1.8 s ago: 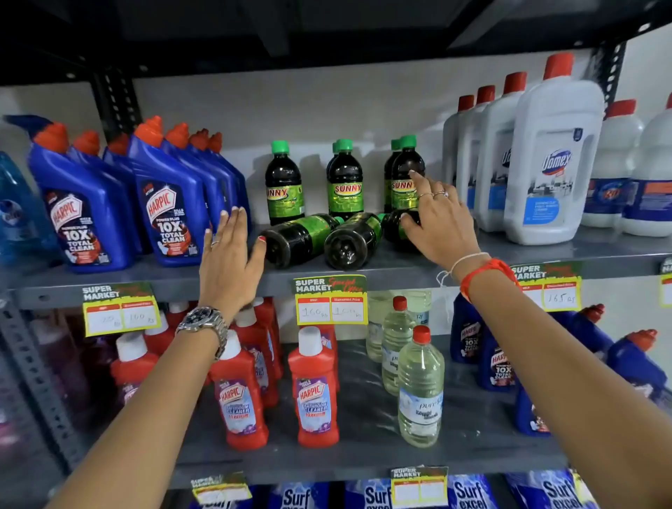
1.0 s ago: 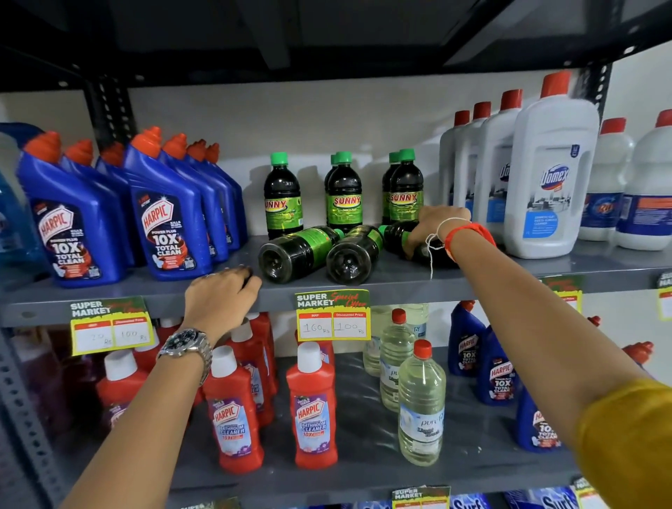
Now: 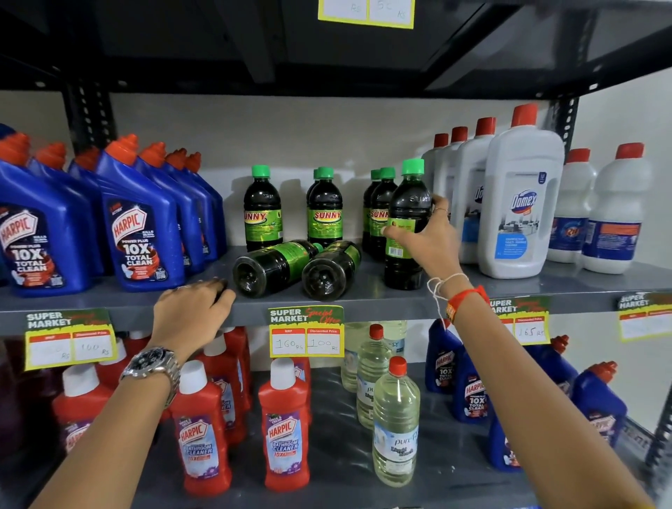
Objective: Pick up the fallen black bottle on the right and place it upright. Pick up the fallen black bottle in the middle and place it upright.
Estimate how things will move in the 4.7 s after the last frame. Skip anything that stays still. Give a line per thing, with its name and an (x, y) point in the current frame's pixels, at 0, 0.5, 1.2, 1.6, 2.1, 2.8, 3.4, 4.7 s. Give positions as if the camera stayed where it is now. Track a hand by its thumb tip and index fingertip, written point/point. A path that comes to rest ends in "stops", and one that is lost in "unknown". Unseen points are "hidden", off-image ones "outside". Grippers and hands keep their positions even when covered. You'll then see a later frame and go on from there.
black Sunny bottle with green cap: (332, 270) (332, 270) (332, 270) (332, 270) (330, 270) (343, 213) (331, 227) (329, 226)
left hand: (223, 288)/(226, 287) (227, 290)/(225, 289) (224, 286)/(224, 287) (225, 285)/(224, 287) (227, 285)/(224, 290) (224, 289)/(218, 308) stops
right hand: (381, 227)/(428, 196) (395, 245)/(426, 224) (381, 255)/(428, 230) (383, 245)/(432, 224) (313, 252)/(335, 257) (318, 209)/(377, 182) (308, 241)/(343, 204) (309, 229)/(361, 212)

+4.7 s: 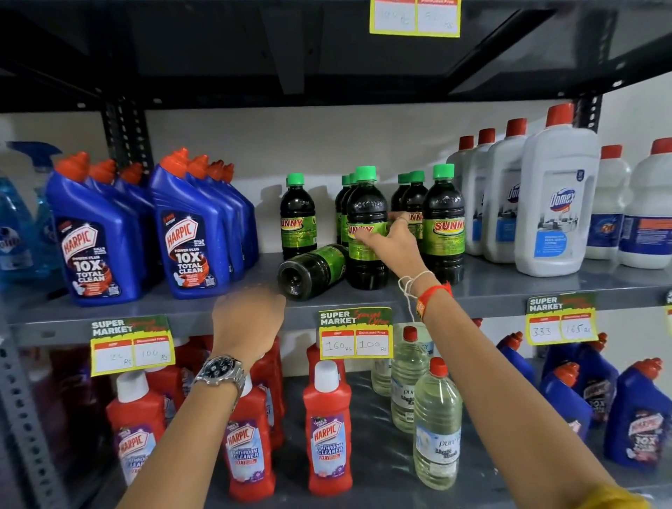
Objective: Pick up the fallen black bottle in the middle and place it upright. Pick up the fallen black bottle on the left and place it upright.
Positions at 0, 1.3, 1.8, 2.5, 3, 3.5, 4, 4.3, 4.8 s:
black Sunny bottle with green cap: (313, 271) (313, 271) (312, 269) (312, 265) (307, 207) (288, 234) stops
left hand: (273, 294)/(267, 308) (276, 292)/(270, 297) (264, 301)/(251, 303) (263, 302)/(251, 304) (263, 301)/(252, 303) stops
right hand: (350, 234)/(397, 216) (344, 219)/(365, 194) unknown

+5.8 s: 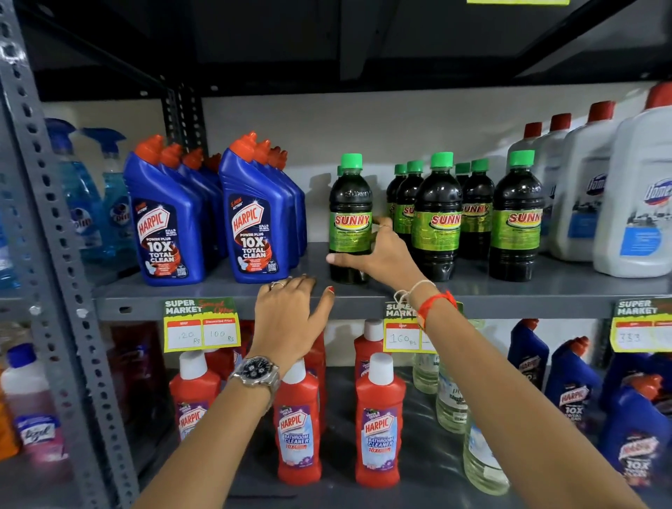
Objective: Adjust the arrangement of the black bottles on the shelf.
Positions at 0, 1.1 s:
left hand: (330, 288)/(314, 278) (357, 268)/(343, 243)
right hand: (327, 256)/(364, 224) (411, 262)/(446, 237)

